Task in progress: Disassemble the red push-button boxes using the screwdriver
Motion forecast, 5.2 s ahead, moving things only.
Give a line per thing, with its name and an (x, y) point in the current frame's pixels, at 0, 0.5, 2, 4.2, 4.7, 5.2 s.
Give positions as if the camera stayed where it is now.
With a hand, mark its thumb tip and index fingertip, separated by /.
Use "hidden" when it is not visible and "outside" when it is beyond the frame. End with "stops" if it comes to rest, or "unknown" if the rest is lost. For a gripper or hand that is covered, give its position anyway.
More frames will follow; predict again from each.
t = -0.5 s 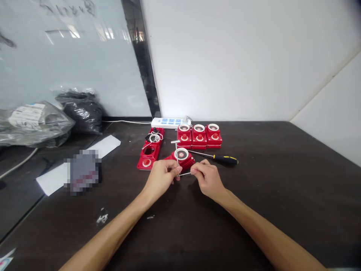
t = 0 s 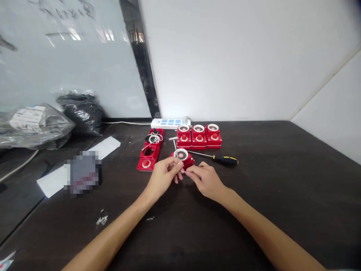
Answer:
red push-button box: (182, 160) (182, 160) (190, 175) (193, 170) stops
white cord: (180, 166) (180, 167) (181, 163) (207, 173) stops
left hand: (186, 163)/(183, 171) (180, 166)/(176, 175) (177, 168)/(178, 176) (182, 175)/(187, 165) stops
right hand: (188, 173)/(186, 178) (187, 171)/(187, 181) (191, 171)/(194, 156) unknown

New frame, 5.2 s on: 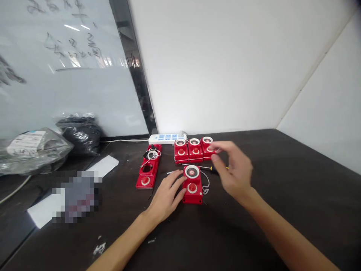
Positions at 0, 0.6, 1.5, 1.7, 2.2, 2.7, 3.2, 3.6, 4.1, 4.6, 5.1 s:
red push-button box: (192, 184) (192, 185) (188, 187) (188, 186) (188, 187) (188, 186) (188, 187) (184, 187) (186, 181) (169, 181) (175, 179)
black and yellow screwdriver: (211, 169) (211, 169) (211, 169) (211, 169) (211, 169) (211, 169) (211, 169) (211, 163) (218, 157) (226, 163) (229, 167)
left hand: (182, 190)/(187, 178) (187, 185)/(186, 169) (187, 202)/(181, 169) (187, 202)/(181, 168) (187, 202)/(182, 168) (187, 202)/(182, 168) (189, 204)/(183, 168) (184, 202)/(187, 177) (187, 190)/(187, 169) (161, 190)/(174, 170) (178, 186)/(176, 166)
right hand: (217, 158)/(212, 146) (192, 179)/(188, 166) (189, 182)/(187, 168) (186, 181)/(187, 167) (186, 180)/(186, 169) (186, 179)/(186, 169) (209, 170)/(206, 164) (217, 164)/(216, 162) (226, 153)/(230, 153) (233, 154)/(237, 156) (235, 162)/(237, 160)

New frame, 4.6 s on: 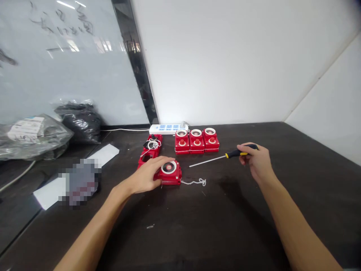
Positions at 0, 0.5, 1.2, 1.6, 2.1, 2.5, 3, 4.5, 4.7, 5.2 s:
black and yellow screwdriver: (228, 155) (231, 160) (228, 161) (228, 161) (227, 163) (224, 169) (224, 171) (225, 169) stops
left hand: (160, 180)/(173, 161) (177, 176)/(176, 157) (176, 175)/(175, 156) (177, 176)/(176, 156) (176, 175)/(175, 156) (176, 178)/(175, 158) stops
right hand: (236, 146)/(241, 149) (237, 155)/(240, 153) (235, 156)/(238, 154) (235, 156)/(237, 155) (234, 157)/(236, 156) (228, 162)/(236, 169) (224, 169)/(226, 173) (232, 156)/(230, 159) (233, 161)/(231, 156) (233, 159)/(230, 153)

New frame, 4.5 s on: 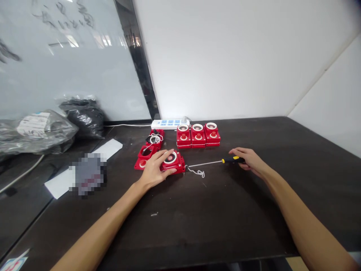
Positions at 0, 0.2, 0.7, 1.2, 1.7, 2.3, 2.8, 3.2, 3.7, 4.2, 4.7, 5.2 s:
white cord: (197, 172) (197, 172) (197, 172) (194, 171) (192, 168) (190, 166) (190, 171) (189, 169) (189, 168) (189, 168) (189, 168) (190, 165)

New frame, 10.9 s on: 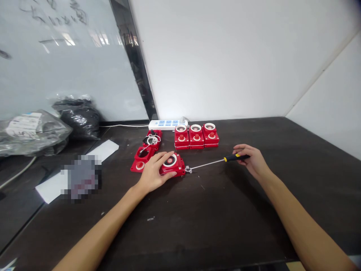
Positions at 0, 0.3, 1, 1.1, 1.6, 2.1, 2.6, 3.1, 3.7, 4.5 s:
red push-button box: (171, 166) (171, 165) (172, 165) (172, 165) (172, 165) (168, 160) (174, 168) (176, 181) (181, 179) (180, 180)
black and yellow screwdriver: (226, 159) (226, 159) (217, 163) (214, 163) (223, 158) (225, 155) (206, 157) stops
white cord: (188, 170) (188, 170) (186, 169) (187, 168) (187, 164) (187, 161) (186, 161) (187, 158) (192, 162) (189, 177)
left hand: (175, 172)/(173, 153) (175, 172)/(173, 153) (176, 173)/(174, 154) (176, 172)/(174, 153) (175, 173)/(173, 153) (172, 165)/(167, 149) (178, 171)/(171, 156) (183, 173)/(175, 164) (189, 165)/(183, 156) (186, 170)/(189, 168)
right hand: (238, 154)/(235, 149) (238, 155)/(235, 150) (233, 160)/(229, 155) (227, 160)/(224, 157) (231, 155)/(231, 157) (233, 152)/(233, 155) (214, 159)/(212, 157) (189, 168)/(186, 169) (193, 159)/(194, 158) (188, 166)/(189, 170)

